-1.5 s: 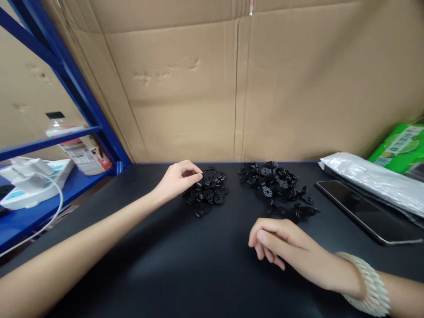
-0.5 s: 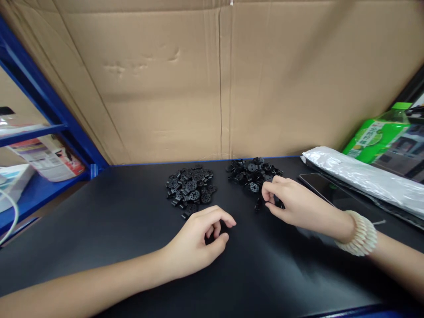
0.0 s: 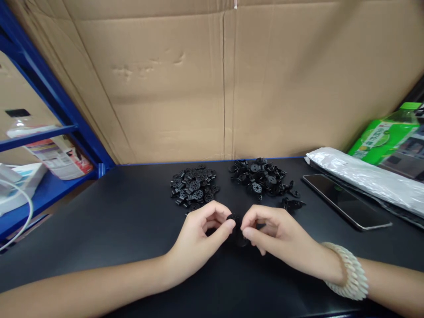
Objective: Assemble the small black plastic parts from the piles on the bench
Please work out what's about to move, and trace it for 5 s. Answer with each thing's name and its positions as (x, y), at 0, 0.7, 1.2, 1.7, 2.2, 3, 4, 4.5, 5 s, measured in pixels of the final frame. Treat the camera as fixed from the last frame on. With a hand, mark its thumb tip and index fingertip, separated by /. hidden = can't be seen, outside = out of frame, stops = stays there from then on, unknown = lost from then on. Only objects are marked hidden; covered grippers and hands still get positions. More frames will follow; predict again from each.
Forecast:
black plastic disc clip: (238, 230) (241, 230) (240, 232) (240, 230) (227, 209) hidden hidden hidden hidden
black plastic disc clip: hidden hidden hidden hidden hidden hidden (285, 184) (247, 234) (243, 233)
left hand: (234, 222)/(232, 223) (240, 226)/(239, 228) (242, 228)/(239, 230) (240, 227)/(238, 224) (222, 204)/(223, 201) (228, 231)/(241, 229) (231, 235)/(248, 237) (244, 260)/(243, 220) (246, 252)/(246, 226)
right hand: (243, 231)/(243, 230) (240, 230)/(247, 233) (241, 228)/(252, 236) (239, 228)/(247, 233) (240, 224)/(244, 232) (246, 223)/(250, 232) (283, 180)/(287, 182) (246, 230)/(245, 227) (244, 228)/(248, 227)

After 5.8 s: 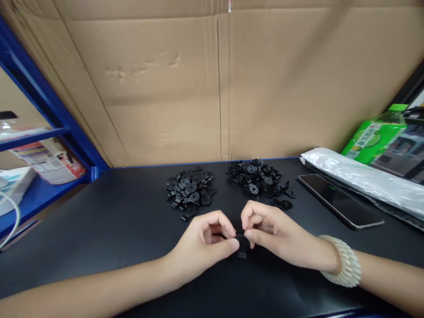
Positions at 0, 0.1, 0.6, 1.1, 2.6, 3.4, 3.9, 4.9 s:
black plastic disc clip: (242, 245) (241, 244) (240, 241) (225, 223) hidden hidden hidden hidden
black plastic disc clip: (283, 204) (283, 204) (283, 204) (283, 204) (283, 203) (241, 226) (229, 224) (213, 201)
left hand: (244, 247)/(233, 240) (243, 244)/(229, 238) (244, 241)/(230, 233) (222, 219)/(221, 213) (225, 235)/(235, 233) (239, 256)/(240, 220) (231, 225)/(229, 217) (212, 195)/(212, 191)
right hand: (241, 235)/(248, 234) (242, 234)/(246, 232) (238, 231)/(249, 250) (239, 229)/(241, 246) (292, 205)/(294, 206) (239, 221)/(240, 219) (233, 213)/(236, 225) (233, 218)/(236, 230)

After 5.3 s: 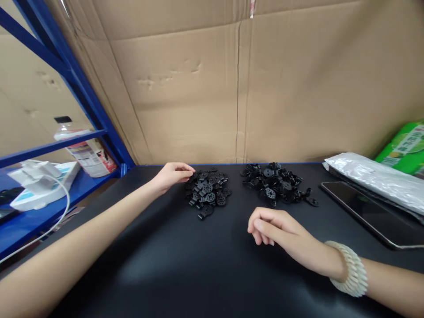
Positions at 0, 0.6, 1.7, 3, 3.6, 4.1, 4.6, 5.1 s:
black plastic disc clip: hidden hidden (255, 216) (249, 220) (251, 229) (252, 232) (252, 237) (222, 185)
left hand: (196, 172)/(195, 172) (235, 221)/(243, 222) (253, 233)/(251, 214) (250, 221)/(244, 216) (249, 225)/(248, 222) (252, 226)/(249, 224) (253, 227)/(247, 227) (221, 182)/(221, 181)
right hand: (251, 220)/(254, 236) (267, 203)/(266, 208) (254, 230)/(269, 229) (252, 225)/(248, 226) (249, 236)/(255, 237) (250, 221)/(256, 239) (250, 224)/(260, 244) (249, 226)/(252, 240)

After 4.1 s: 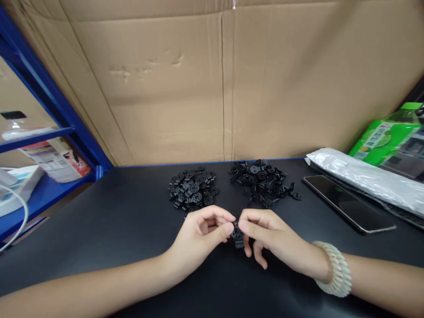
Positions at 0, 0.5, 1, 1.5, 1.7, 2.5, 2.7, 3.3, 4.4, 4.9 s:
black plastic disc clip: (237, 233) (238, 238) (206, 186) (178, 179) hidden hidden hidden hidden hidden hidden
black plastic disc clip: (266, 202) (266, 202) (266, 202) (266, 202) (266, 202) (250, 200) (241, 217) (236, 233) (200, 187) hidden
left hand: (237, 227)/(235, 224) (238, 228)/(233, 228) (205, 183)/(205, 182) (178, 176)/(180, 173) (201, 189)/(205, 185) (235, 233)/(235, 210) (242, 241)/(237, 214) (238, 232)/(234, 224) (201, 185)/(205, 182) (231, 249)/(246, 250)
right hand: (235, 222)/(242, 239) (235, 225)/(246, 244) (234, 227)/(238, 241) (233, 231)/(240, 249) (233, 242)/(239, 255) (256, 201)/(258, 205) (245, 222)/(249, 225) (237, 230)/(242, 237) (239, 227)/(239, 239) (255, 204)/(246, 198)

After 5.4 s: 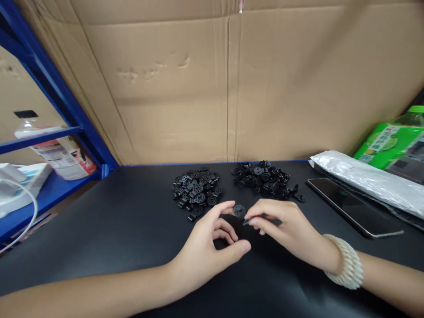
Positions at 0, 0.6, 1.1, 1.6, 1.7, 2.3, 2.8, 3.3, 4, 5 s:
black plastic disc clip: (241, 214) (239, 235) (242, 243) (199, 205) (193, 204) hidden hidden hidden hidden hidden
black plastic disc clip: (299, 196) (299, 196) (299, 196) (299, 196) (299, 196) (298, 192) (298, 190) (279, 203) (244, 231) (243, 234)
left hand: (245, 244)/(237, 205) (244, 240)/(240, 227) (246, 247)/(241, 240) (200, 201)/(207, 204) (195, 196)/(202, 199) (239, 263)/(257, 265) (238, 254)/(255, 258) (243, 232)/(246, 227) (249, 240)/(247, 224) (244, 237)/(246, 226)
right hand: (249, 220)/(246, 223) (243, 233)/(250, 242) (248, 243)/(263, 255) (245, 228)/(254, 243) (245, 228)/(254, 246) (273, 188)/(274, 195) (300, 188)/(294, 189) (283, 196)/(282, 197) (246, 231)/(250, 232) (243, 229)/(253, 239)

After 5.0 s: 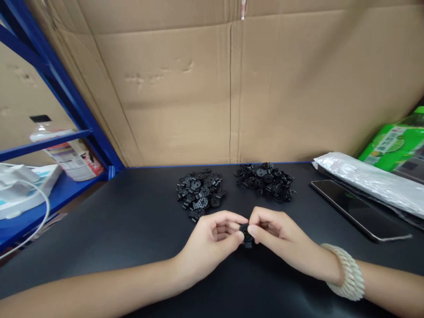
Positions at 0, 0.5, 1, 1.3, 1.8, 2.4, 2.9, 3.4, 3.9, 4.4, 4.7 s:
black plastic disc clip: (246, 235) (194, 183) hidden hidden hidden hidden hidden hidden hidden hidden hidden
black plastic disc clip: hidden hidden hidden (285, 191) (287, 189) (275, 184) (255, 234) (244, 229) (247, 231) (250, 238) (250, 238)
left hand: (248, 238)/(250, 227) (198, 179)/(201, 178) (237, 248)/(254, 244) (236, 247)/(252, 244) (237, 247)/(252, 244) (237, 248)/(252, 245) (255, 264)/(247, 219) (244, 230)/(235, 224) (244, 230)/(246, 228) (249, 235)/(247, 235) (251, 240)/(248, 236)
right hand: (246, 230)/(257, 240) (248, 225)/(253, 240) (277, 186)/(277, 189) (287, 188)/(299, 193) (290, 183)/(294, 189) (284, 179)/(281, 182) (255, 217)/(260, 217) (254, 239)/(249, 231) (245, 259)/(247, 236) (246, 245)/(256, 241) (247, 237)/(258, 240)

